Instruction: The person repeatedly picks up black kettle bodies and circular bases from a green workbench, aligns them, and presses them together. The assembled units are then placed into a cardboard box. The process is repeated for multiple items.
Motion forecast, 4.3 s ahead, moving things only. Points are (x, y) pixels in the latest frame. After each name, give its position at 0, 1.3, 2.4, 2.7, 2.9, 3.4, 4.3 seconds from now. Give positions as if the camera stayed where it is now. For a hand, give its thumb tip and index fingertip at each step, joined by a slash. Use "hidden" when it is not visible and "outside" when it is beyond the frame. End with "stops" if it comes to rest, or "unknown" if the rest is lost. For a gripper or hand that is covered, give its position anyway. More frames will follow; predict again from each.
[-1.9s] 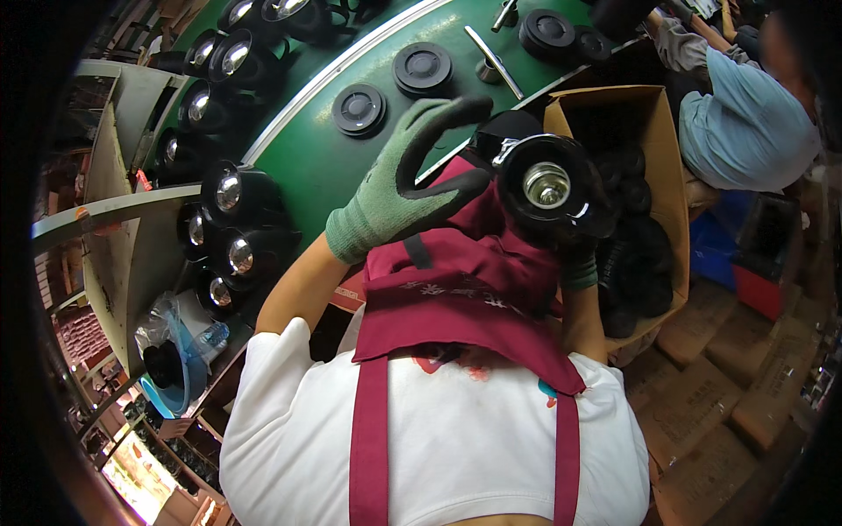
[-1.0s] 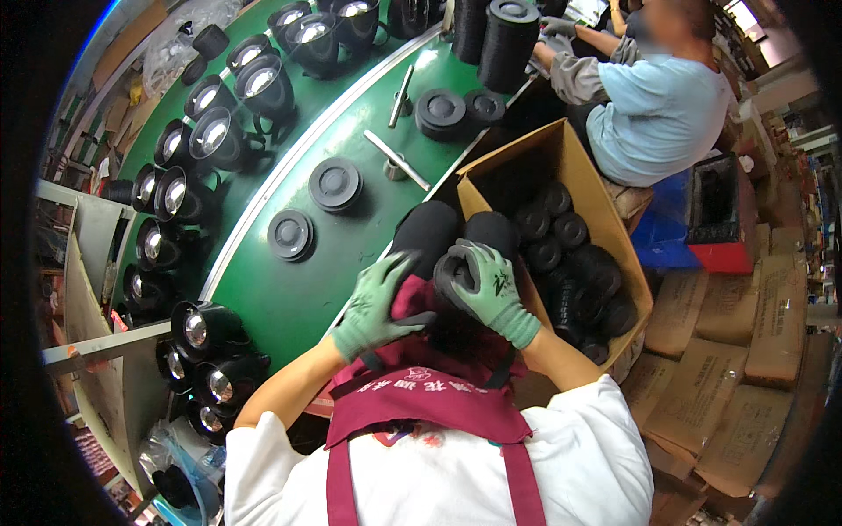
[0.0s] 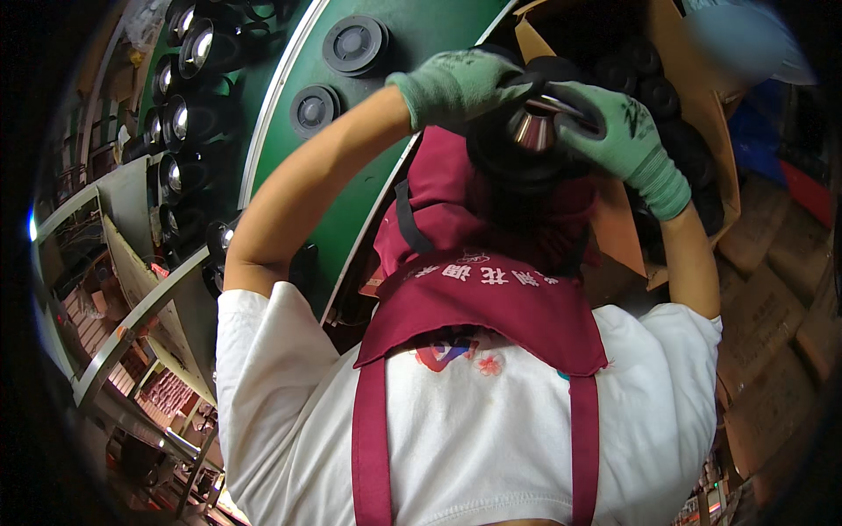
metal T-handle wrench: (537, 121) (502, 143) (487, 118) (488, 134) (479, 142) (491, 112) (513, 53)
left hand: (522, 96)/(518, 82) (542, 76)/(549, 56) (511, 147)/(509, 156) (518, 104)/(497, 110) (499, 101)/(480, 103) (483, 118)/(463, 96) (487, 120)/(473, 43)
right hand: (562, 130)/(559, 90) (429, 247)/(440, 232) (454, 86)/(449, 73) (450, 97)/(443, 67) (454, 85)/(443, 68) (440, 75)/(437, 70) (548, 60)/(552, 54)

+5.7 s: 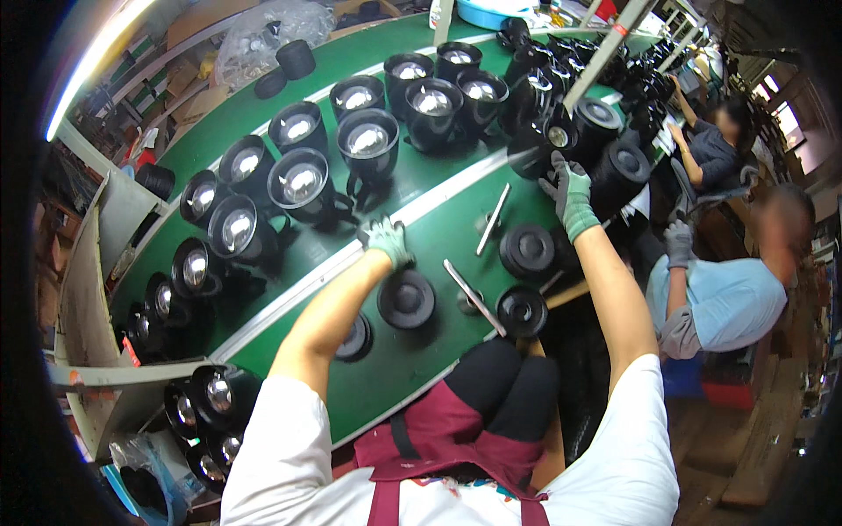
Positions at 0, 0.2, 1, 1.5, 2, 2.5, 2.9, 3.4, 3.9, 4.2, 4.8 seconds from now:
black kettle body: (368, 147) (368, 147) (368, 147) (368, 147) (306, 186) (346, 186) (420, 370) (395, 370) (328, 390) (340, 410) (359, 413)
black circular base: (522, 312) (522, 312) (522, 312) (522, 312) (522, 312) (522, 312) (522, 312) (517, 303) (462, 334) (418, 364) (442, 414)
left hand: (409, 253)/(397, 222) (412, 268)/(399, 224) (413, 270)/(400, 226) (416, 268)/(403, 226) (419, 267)/(404, 224) (411, 232)/(394, 207) (385, 389)/(394, 361) (383, 396)/(397, 382) (313, 420)/(351, 401) (353, 451)/(350, 420) (360, 449)/(355, 426)
right hand: (554, 152)/(559, 159) (550, 126)/(553, 133) (436, 112)/(445, 77) (430, 133)/(432, 93) (340, 207)/(311, 171) (385, 225)/(377, 200) (463, 425)/(473, 397) (520, 323)/(526, 293) (486, 340)/(472, 327) (403, 361)/(411, 337) (454, 436)/(436, 377)

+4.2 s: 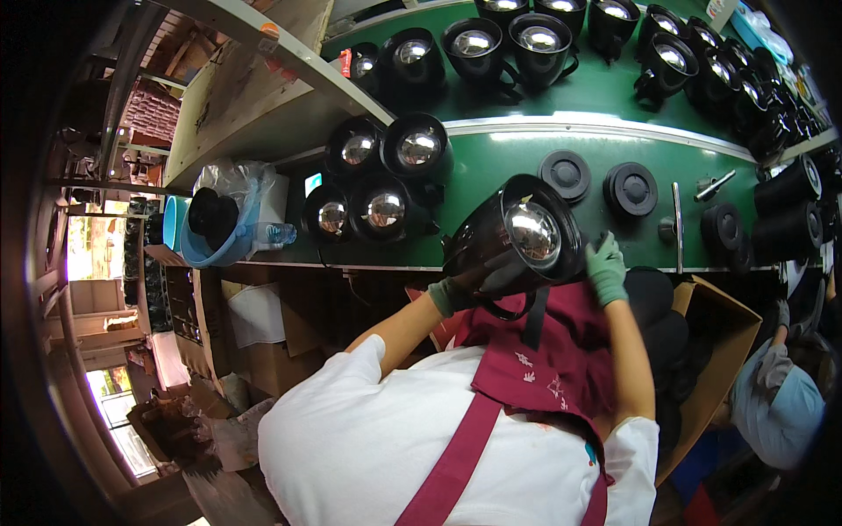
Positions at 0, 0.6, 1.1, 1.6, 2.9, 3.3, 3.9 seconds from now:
black kettle body: (516, 241) (521, 259) (584, 298) (608, 315) (638, 335) (637, 339) (629, 335)
black circular base: (588, 256) (640, 286) (654, 330) (660, 348) (676, 376) (669, 377) (663, 377)
left hand: (503, 283)/(516, 256) (494, 291)/(511, 266) (527, 270)/(543, 269) (577, 283)/(595, 256) (608, 280)/(617, 258) (594, 288)/(620, 259) (588, 275)/(605, 259)
right hand: (585, 243)/(600, 230) (656, 302)/(659, 249) (628, 357)/(671, 297) (673, 337)/(673, 300) (673, 363)/(695, 332) (676, 362)/(685, 332) (666, 368)/(665, 340)

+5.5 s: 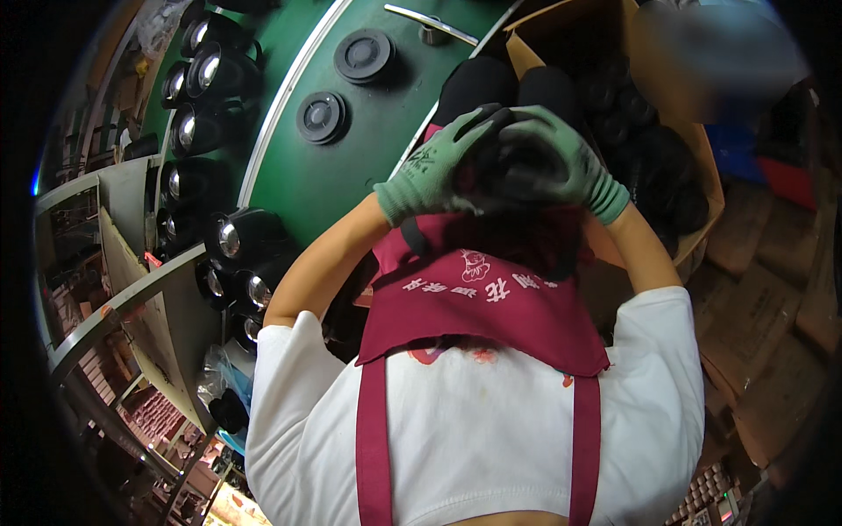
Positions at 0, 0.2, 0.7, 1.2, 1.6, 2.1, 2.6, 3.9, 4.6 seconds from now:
metal T-handle wrench: (432, 26) (432, 26) (435, 27) (526, 121) (524, 122) (505, 127) (519, 125) (525, 111) (529, 144)
black kettle body: (507, 178) (520, 182) (505, 149) (513, 159) stops
black circular base: (513, 160) (521, 150) (504, 127) (511, 139) stops
left hand: (481, 200)/(493, 117) (488, 194)/(488, 127) (478, 170)/(464, 107) (514, 119)/(500, 106) (500, 129)/(497, 105) (483, 107)/(489, 93) (513, 76)/(511, 59) (493, 135)/(525, 117) (513, 157)/(547, 156)
right hand: (535, 165)/(515, 127) (573, 127)/(551, 119) (441, 38)/(452, 15) (545, 123)/(529, 93) (536, 122)/(522, 90) (552, 124)/(523, 118) (544, 110)/(540, 88) (559, 151)/(593, 146) (541, 203)/(556, 220)

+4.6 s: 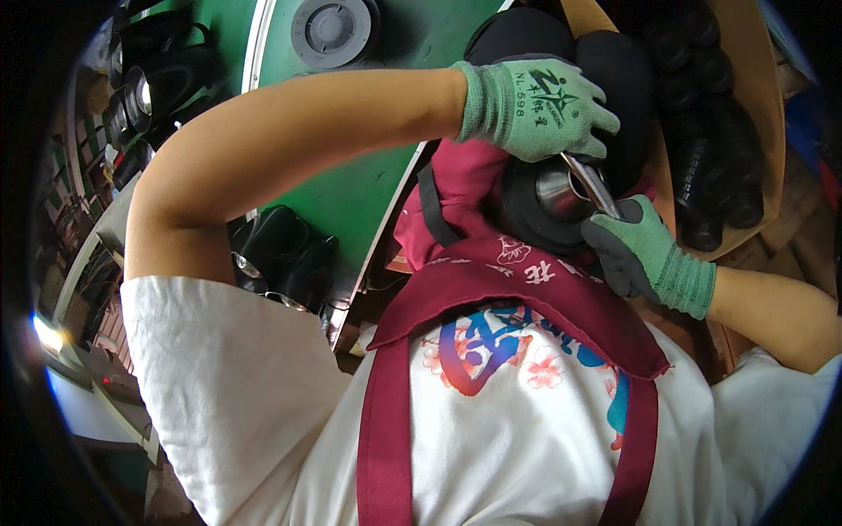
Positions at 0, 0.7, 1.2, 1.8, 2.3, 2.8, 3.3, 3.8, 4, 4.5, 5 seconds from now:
metal T-handle wrench: (576, 184) outside outside outside stops
black kettle body: (546, 210) (546, 210) (514, 208) outside outside outside outside hidden hidden hidden hidden
black circular base: (546, 204) (546, 204) (512, 211) outside outside outside outside hidden hidden hidden hidden
left hand: (550, 153)/(591, 151) (522, 137)/(507, 36) (494, 231)/(483, 203) (363, 115)/(298, 50) (471, 114)/(395, 9) (439, 107)/(261, 3) outside outside outside outside outside
right hand: (580, 225)/(594, 241) (610, 37)/(618, 35) outside (600, 53)/(581, 3) (629, 58)/(554, 36) (655, 46)/(621, 7) outside unknown

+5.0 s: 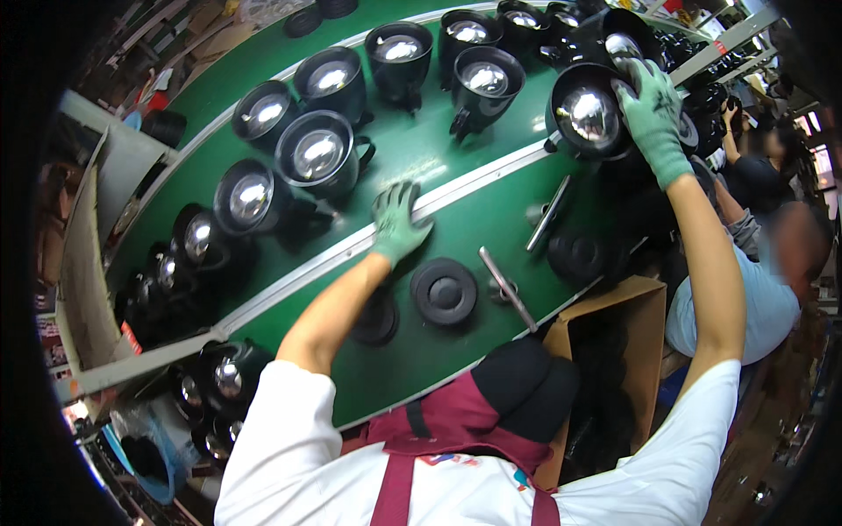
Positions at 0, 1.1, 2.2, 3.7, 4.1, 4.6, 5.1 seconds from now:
black kettle body: (589, 113) (497, 187) (510, 208) stops
black kettle body: (621, 47) (565, 158) stops
black kettle body: (485, 87) (284, 284) (290, 305) stops
black kettle body: (522, 26) (522, 26) (522, 26) (554, 49) (491, 130) (340, 422) (314, 404)
black kettle body: (565, 26) (565, 26) (565, 26) (601, 41) (616, 129) (410, 395) (410, 389)
left hand: (434, 216)/(422, 179) (280, 336)/(280, 323) (499, 123)/(496, 96) (570, 11)/(584, 10) (557, 0)/outside (360, 431)/(382, 415) (353, 433)/(373, 414)
right hand: (615, 84)/(622, 65) (531, 154)/(546, 139) (595, 191)/(612, 181) (552, 201)/(569, 181) (558, 183)/(568, 165) (440, 408)/(430, 397) (430, 424)/(422, 418)

